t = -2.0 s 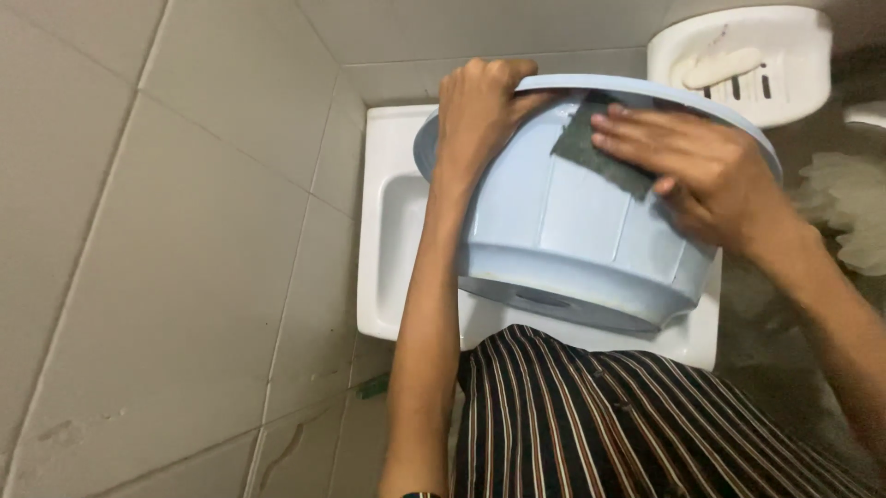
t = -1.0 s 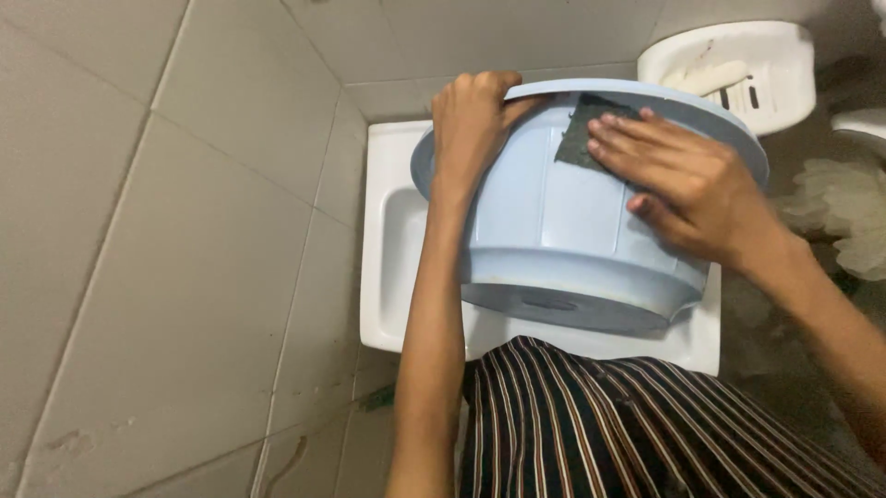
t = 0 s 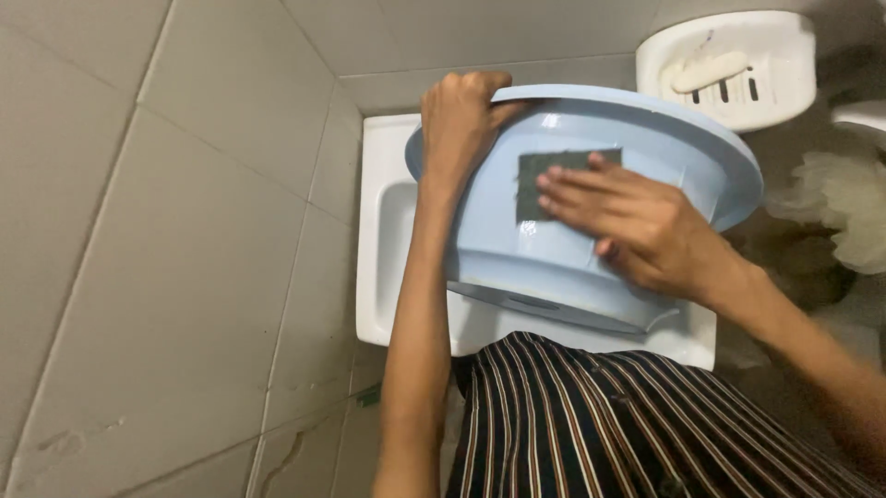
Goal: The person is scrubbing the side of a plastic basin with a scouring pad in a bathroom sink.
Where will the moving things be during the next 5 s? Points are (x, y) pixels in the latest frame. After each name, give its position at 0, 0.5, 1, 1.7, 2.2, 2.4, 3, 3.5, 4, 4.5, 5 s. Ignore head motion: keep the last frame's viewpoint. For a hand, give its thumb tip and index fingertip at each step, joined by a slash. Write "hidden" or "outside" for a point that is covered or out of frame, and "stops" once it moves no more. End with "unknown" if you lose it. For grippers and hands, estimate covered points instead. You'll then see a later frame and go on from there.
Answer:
dark green scouring pad: (568, 185) (569, 196) (558, 206) (576, 140) (576, 142) (569, 196) (579, 143) (577, 147) (571, 174) (558, 201) (561, 197)
right hand: (596, 230)/(555, 188) (590, 234)/(555, 202) (593, 250)/(546, 226) (593, 180)/(557, 158) (588, 178)/(558, 160) (599, 220)/(562, 208) (611, 159)/(569, 159) (609, 171)/(565, 167) (599, 189)/(564, 179) (591, 215)/(552, 212) (602, 215)/(555, 208)

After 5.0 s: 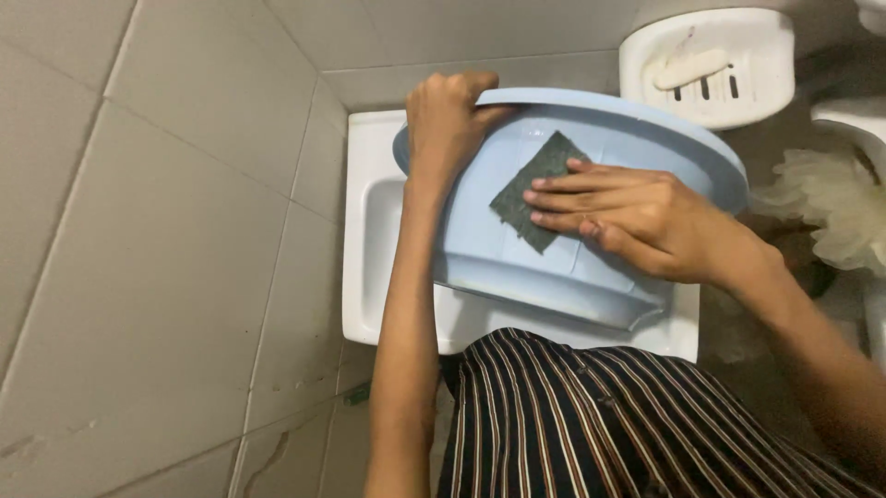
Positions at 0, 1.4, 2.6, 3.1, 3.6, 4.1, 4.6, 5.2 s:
dark green scouring pad: (548, 192) (538, 213) (554, 157) (546, 169) (540, 201) (535, 188) (530, 200) (545, 163)
right hand: (589, 211)/(542, 204) (571, 245)/(531, 224) (577, 189)/(543, 175) (575, 187)/(542, 177) (577, 222)/(538, 214) (570, 211)/(532, 204) (564, 226)/(524, 217) (579, 192)/(544, 195)

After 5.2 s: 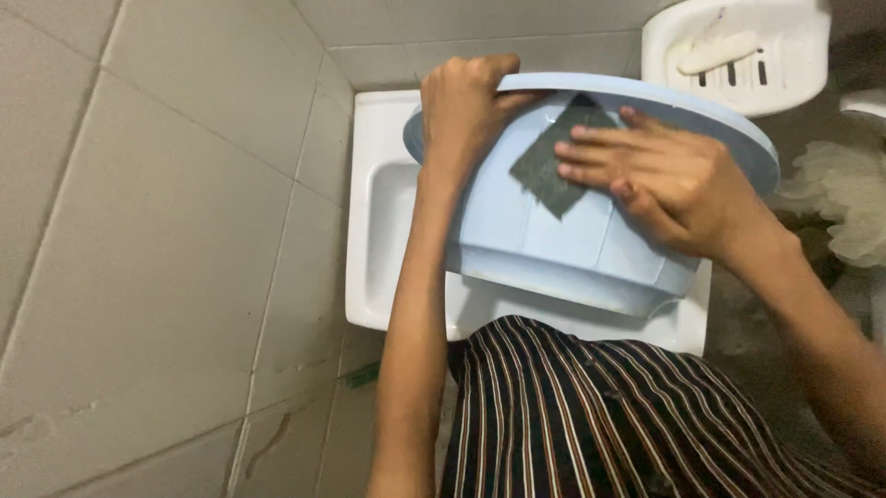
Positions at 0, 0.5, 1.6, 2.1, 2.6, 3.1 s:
dark green scouring pad: (569, 155) (578, 136) (570, 146) (572, 149) (572, 161) (572, 162)
right hand: (607, 188)/(566, 189) (618, 171)/(576, 165) (613, 173)/(570, 162) (613, 177)/(576, 171) stops

